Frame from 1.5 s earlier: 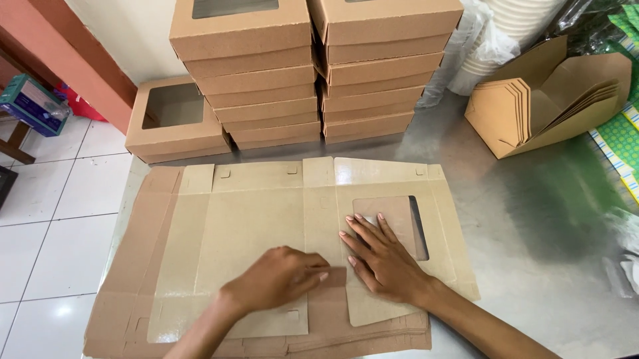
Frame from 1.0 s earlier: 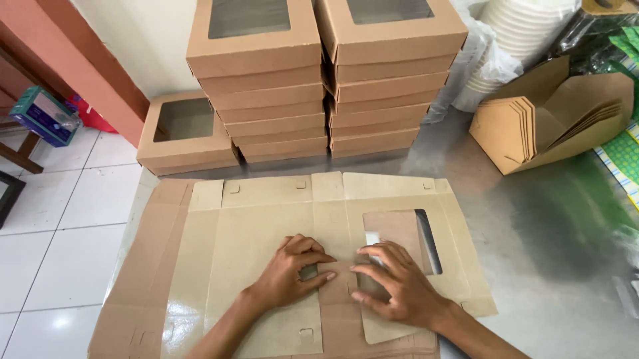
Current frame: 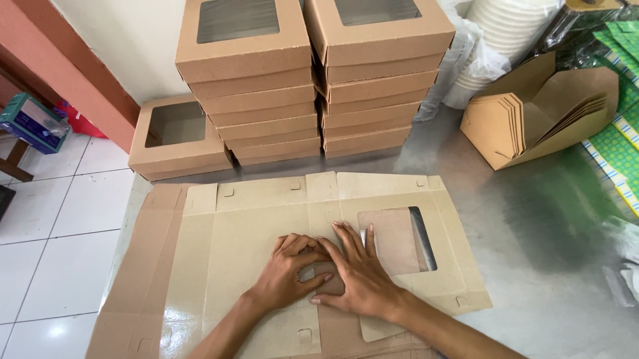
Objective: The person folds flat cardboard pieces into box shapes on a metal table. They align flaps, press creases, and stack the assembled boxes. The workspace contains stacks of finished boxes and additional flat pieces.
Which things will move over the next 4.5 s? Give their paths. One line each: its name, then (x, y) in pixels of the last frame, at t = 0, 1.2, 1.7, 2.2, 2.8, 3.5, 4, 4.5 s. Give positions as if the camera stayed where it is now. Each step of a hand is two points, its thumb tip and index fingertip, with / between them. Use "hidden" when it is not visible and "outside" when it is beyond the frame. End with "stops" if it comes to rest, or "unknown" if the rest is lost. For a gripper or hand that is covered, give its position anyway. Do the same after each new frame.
left hand: (328, 275)/(331, 259) (330, 274)/(330, 258) (329, 276)/(329, 260) (330, 277)/(331, 262) (330, 276)/(331, 262) (333, 200)/(318, 164) (338, 228)/(332, 193) (338, 262)/(331, 229)
right hand: (311, 304)/(320, 238) (314, 306)/(324, 242) (327, 304)/(336, 235) (349, 302)/(362, 215) (313, 305)/(335, 217) (313, 303)/(337, 221) (316, 303)/(337, 223) (317, 305)/(335, 226)

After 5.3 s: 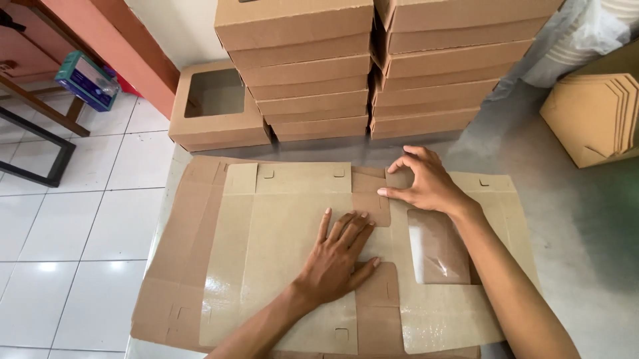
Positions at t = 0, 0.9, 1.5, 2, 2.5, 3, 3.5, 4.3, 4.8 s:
right hand: (383, 196)/(391, 176) (352, 198)/(384, 153) (375, 197)/(390, 150) (368, 196)/(387, 150) (349, 197)/(380, 152) (370, 200)/(383, 156) (375, 198)/(385, 158) (353, 195)/(383, 157) (371, 198)/(384, 163)

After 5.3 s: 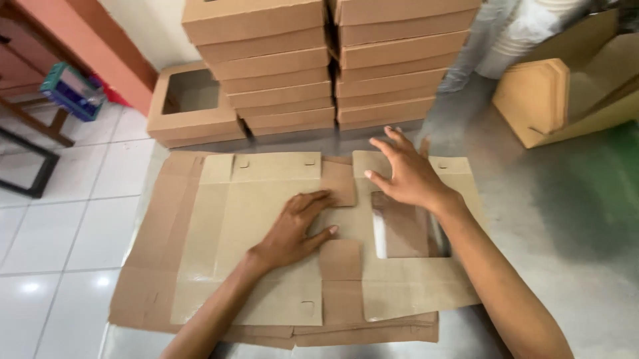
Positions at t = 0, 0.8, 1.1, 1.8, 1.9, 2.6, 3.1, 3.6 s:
flat cardboard box blank with window: (321, 233) (319, 222) (310, 201) (334, 240) (332, 235) (327, 221) (326, 214) (327, 211)
left hand: (336, 230)/(336, 202) (322, 151)/(318, 150) (327, 128)/(321, 110) (335, 298)/(345, 293) (320, 302)/(340, 300) (343, 257)/(337, 249) (343, 250)/(341, 234) (340, 244)/(335, 205)
right hand: (369, 174)/(373, 142) (349, 289)/(339, 285) (371, 292)/(339, 291) (356, 216)/(366, 224) (352, 219)/(364, 228) (332, 315)/(331, 270) (359, 272)/(353, 261) (363, 253)/(358, 192)

